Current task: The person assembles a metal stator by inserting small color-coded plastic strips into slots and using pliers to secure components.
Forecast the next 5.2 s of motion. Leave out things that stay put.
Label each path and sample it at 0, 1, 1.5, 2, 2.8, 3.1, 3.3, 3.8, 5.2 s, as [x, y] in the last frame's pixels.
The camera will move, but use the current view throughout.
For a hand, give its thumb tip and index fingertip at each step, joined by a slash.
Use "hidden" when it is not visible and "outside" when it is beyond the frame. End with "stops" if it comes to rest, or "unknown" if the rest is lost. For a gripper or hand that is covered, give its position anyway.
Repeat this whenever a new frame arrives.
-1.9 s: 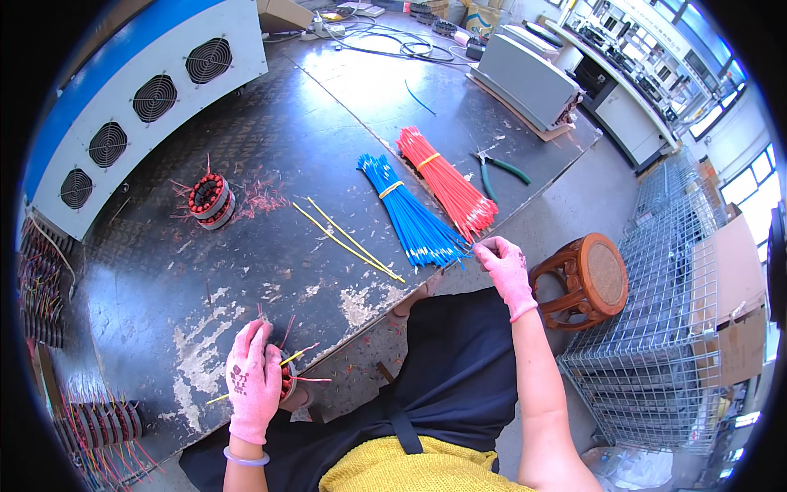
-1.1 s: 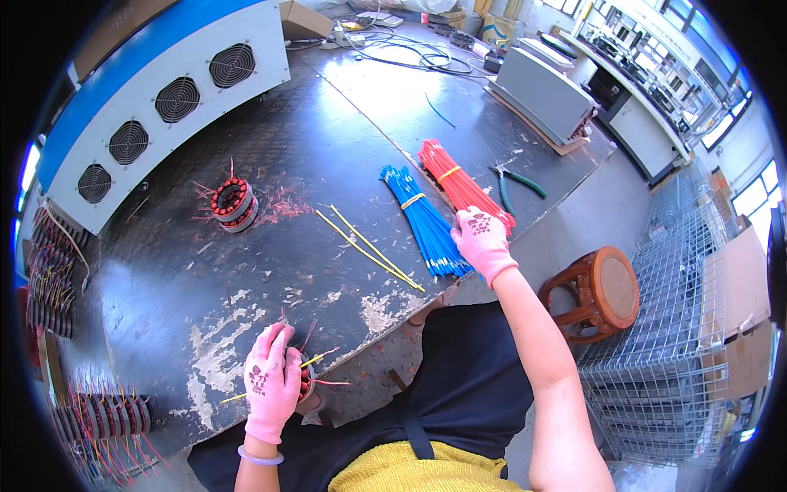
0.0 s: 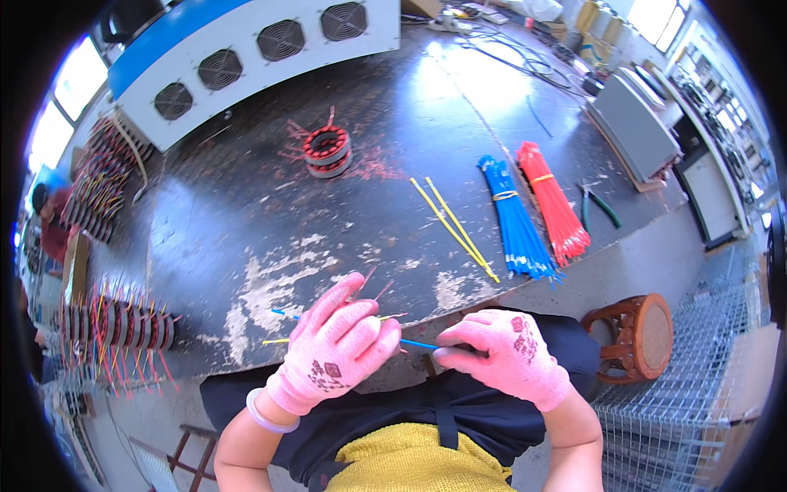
metal stator with red windings and a yellow lead: hidden [363, 335] [361, 339] [353, 331] [341, 318] stops
blue lead wire: [403, 342] [309, 352] [305, 337] [308, 335] [317, 336] stops
left hand: [380, 345]/[395, 330] [363, 306]/[359, 290] [365, 314]/[368, 303] [373, 315]/[373, 304] [385, 321]/[384, 309] [385, 321]/[385, 314] [387, 322]/[387, 312] stops
right hand: [440, 360]/[442, 345] [376, 308]/[378, 306] [397, 316]/[396, 307] [394, 309]/[390, 301] [403, 319]/[392, 296] [401, 315]/[401, 329] [404, 322]/[403, 308] [402, 324]/[404, 301] [405, 317]/[403, 330]

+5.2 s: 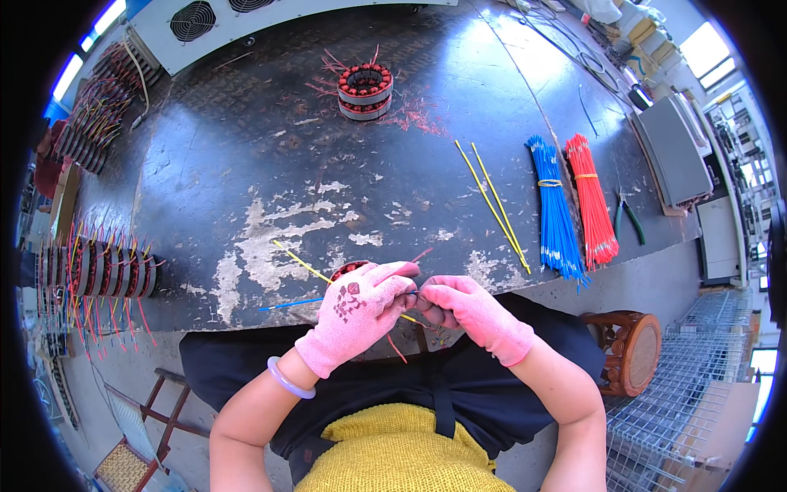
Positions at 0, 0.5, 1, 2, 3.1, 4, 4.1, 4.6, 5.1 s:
metal stator with red windings and a yellow lead: [355, 284] [358, 284] [353, 284] [354, 285] [357, 302] [370, 297] [370, 297] [377, 302] [372, 307]
blue lead wire: [320, 300] [322, 299] [319, 298] [319, 299] [337, 300] [379, 310] [379, 310] [312, 303] [312, 285]
red lead wire: hidden hidden hidden hidden hidden hidden [321, 309] [315, 302] [315, 287]
left hand: [407, 300]/[410, 291] [411, 305]/[413, 294] [405, 301]/[405, 291] [408, 305]/[407, 294] [372, 282]/[385, 257] [445, 355]/[479, 354] [419, 339]/[462, 347] [378, 281]/[383, 241] [389, 286]/[392, 274]
right hand: [425, 293]/[419, 306] [427, 291]/[427, 306] [430, 302]/[427, 278] [431, 297]/[433, 285] [546, 260]/[551, 258] [497, 401]/[525, 396] [480, 377]/[494, 364] [399, 277]/[393, 271] [426, 288]/[426, 277]

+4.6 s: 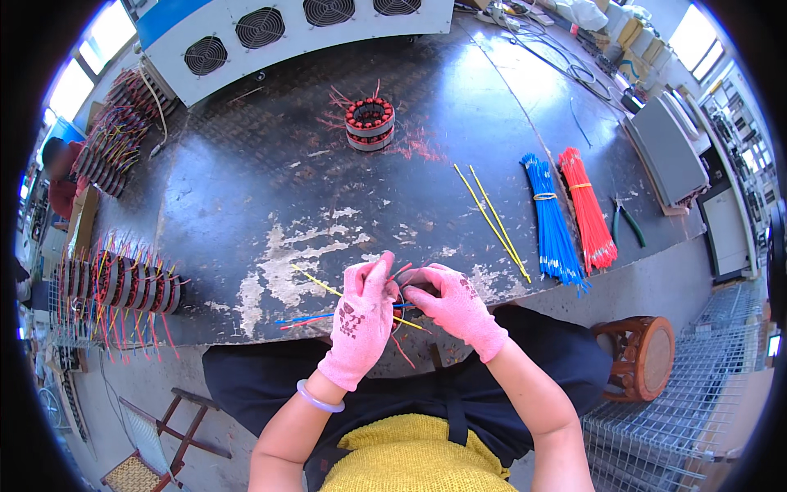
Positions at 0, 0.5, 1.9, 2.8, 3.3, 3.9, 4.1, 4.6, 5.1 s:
metal stator with red windings and a yellow lead: [389, 315] [385, 320] [379, 298] stops
blue lead wire: [330, 315] [329, 299] [347, 296] stops
red lead wire: [332, 316] [332, 302] [344, 299] stops
left hand: [390, 296]/[392, 259] [399, 300]/[402, 289] [417, 307]/[419, 298] stops
right hand: [408, 292]/[403, 288] [433, 301]/[432, 291] [431, 308]/[424, 315] [434, 307]/[434, 300] [433, 317]/[430, 313] [434, 321]/[432, 304] [440, 318]/[442, 301] [428, 301]/[435, 314] [431, 311]/[428, 316]

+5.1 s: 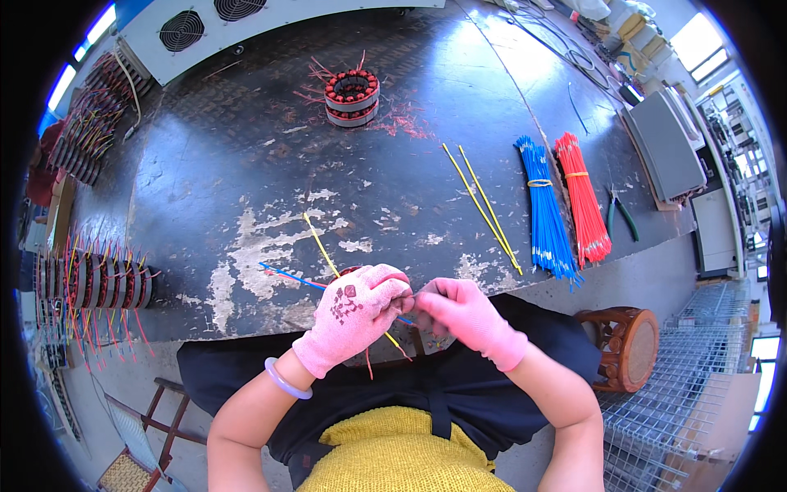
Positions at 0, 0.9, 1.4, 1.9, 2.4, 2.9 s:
right hand: [414, 304]/[411, 307] [424, 308]/[421, 283] [421, 307]/[420, 288] [449, 336]/[467, 327] [412, 288]/[406, 307] [422, 303]/[407, 281]

